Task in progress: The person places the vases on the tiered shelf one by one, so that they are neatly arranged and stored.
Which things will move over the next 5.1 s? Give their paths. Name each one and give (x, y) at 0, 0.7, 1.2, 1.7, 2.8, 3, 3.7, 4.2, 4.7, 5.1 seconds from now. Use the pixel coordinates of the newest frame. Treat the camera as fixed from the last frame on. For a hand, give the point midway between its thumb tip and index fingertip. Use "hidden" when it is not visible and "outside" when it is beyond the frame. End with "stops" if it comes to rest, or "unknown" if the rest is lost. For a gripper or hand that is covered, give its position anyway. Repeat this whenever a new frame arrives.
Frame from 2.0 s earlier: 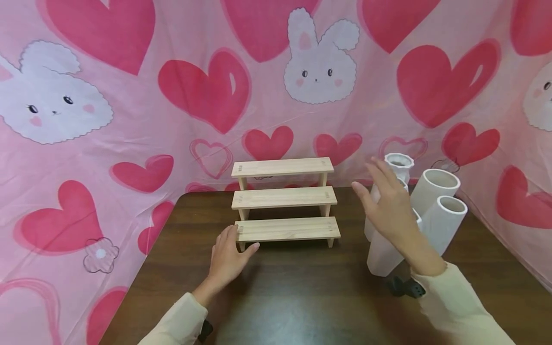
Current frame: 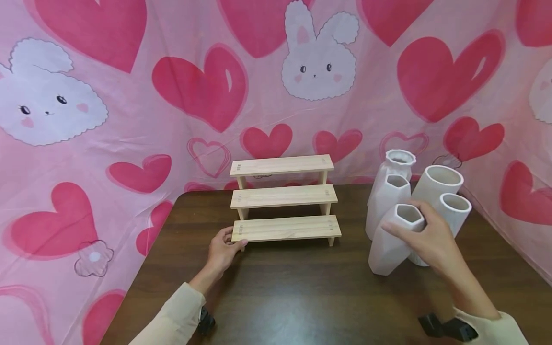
white faceted vase with pentagonal mouth: (395, 240) (377, 231) (338, 224) (307, 216) (269, 202) (268, 202) stops
right hand: (398, 214) (381, 206) (336, 199) (298, 193) (256, 179) (252, 178) (251, 176) (255, 174) (300, 181) (348, 179)

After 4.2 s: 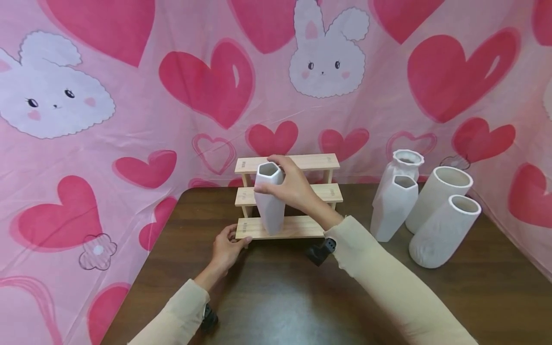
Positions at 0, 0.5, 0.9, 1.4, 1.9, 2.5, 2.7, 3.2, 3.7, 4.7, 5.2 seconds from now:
white tapered round vase: (444, 232) (444, 232) (444, 232) (444, 232) (446, 233) (443, 233) (439, 234) (413, 233) (376, 222) (326, 201) (317, 197)
right hand: (261, 172) (306, 180) (355, 179) (452, 182) (454, 207) (458, 208) (455, 210) (428, 211) (384, 200) (326, 177) (313, 174)

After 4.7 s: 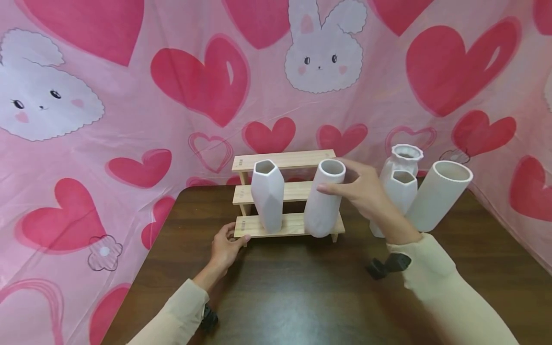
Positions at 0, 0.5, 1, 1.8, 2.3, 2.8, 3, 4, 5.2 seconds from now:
white tapered round vase: (323, 198) (314, 194) stops
white faceted vase with pentagonal mouth: (398, 195) (398, 195) (398, 195) (398, 195) (398, 195) (398, 195) (387, 202) (388, 196) (362, 138)
right hand: (323, 174) (310, 171) (307, 173) (316, 172) (379, 156) (411, 167) (407, 174) (402, 173) (372, 109)

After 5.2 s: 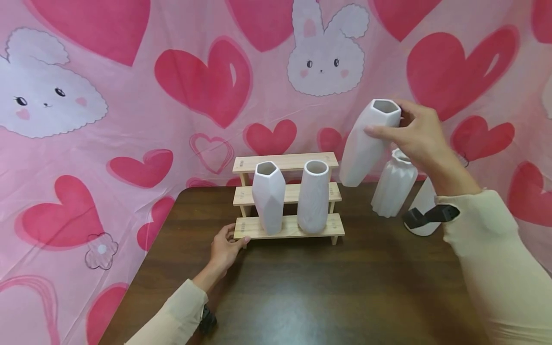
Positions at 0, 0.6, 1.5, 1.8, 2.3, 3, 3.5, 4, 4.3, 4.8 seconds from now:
white faceted vase with pentagonal mouth: (367, 143) (338, 129) (291, 147) (285, 152) (282, 157) stops
right hand: (375, 113) (341, 103) (287, 125) (279, 130) (275, 135) (273, 135) (299, 132) (358, 139) (400, 145) (455, 169)

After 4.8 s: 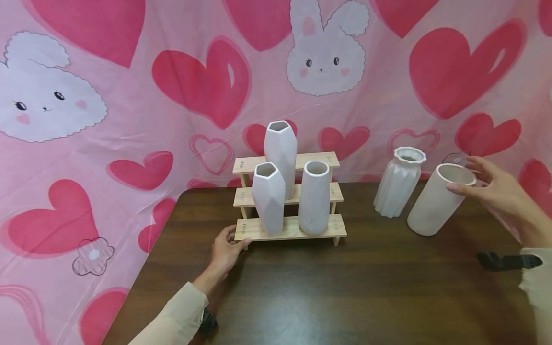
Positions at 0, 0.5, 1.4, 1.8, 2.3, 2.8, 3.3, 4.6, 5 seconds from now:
wide white cylindrical vase: (440, 199) (441, 200) (435, 204) (418, 194) (399, 176) (371, 160) (346, 158) (327, 158) (328, 156)
right hand: (461, 168) (454, 177) (451, 183) (435, 170) (419, 150) (383, 134) (350, 132) (324, 134) (342, 128)

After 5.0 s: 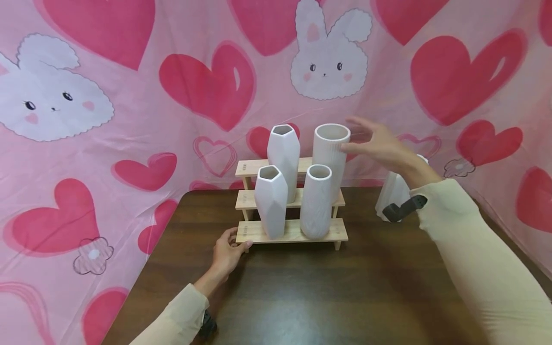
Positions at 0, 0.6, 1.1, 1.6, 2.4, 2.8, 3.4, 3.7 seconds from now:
white ribbed vase with scalloped rim: (394, 193) (394, 193) (394, 193) (400, 186) (397, 185) (388, 169) (376, 134) (367, 126)
right hand: (344, 132) (381, 135) (409, 147) (407, 160) (405, 160) (398, 141) (391, 102) (377, 93)

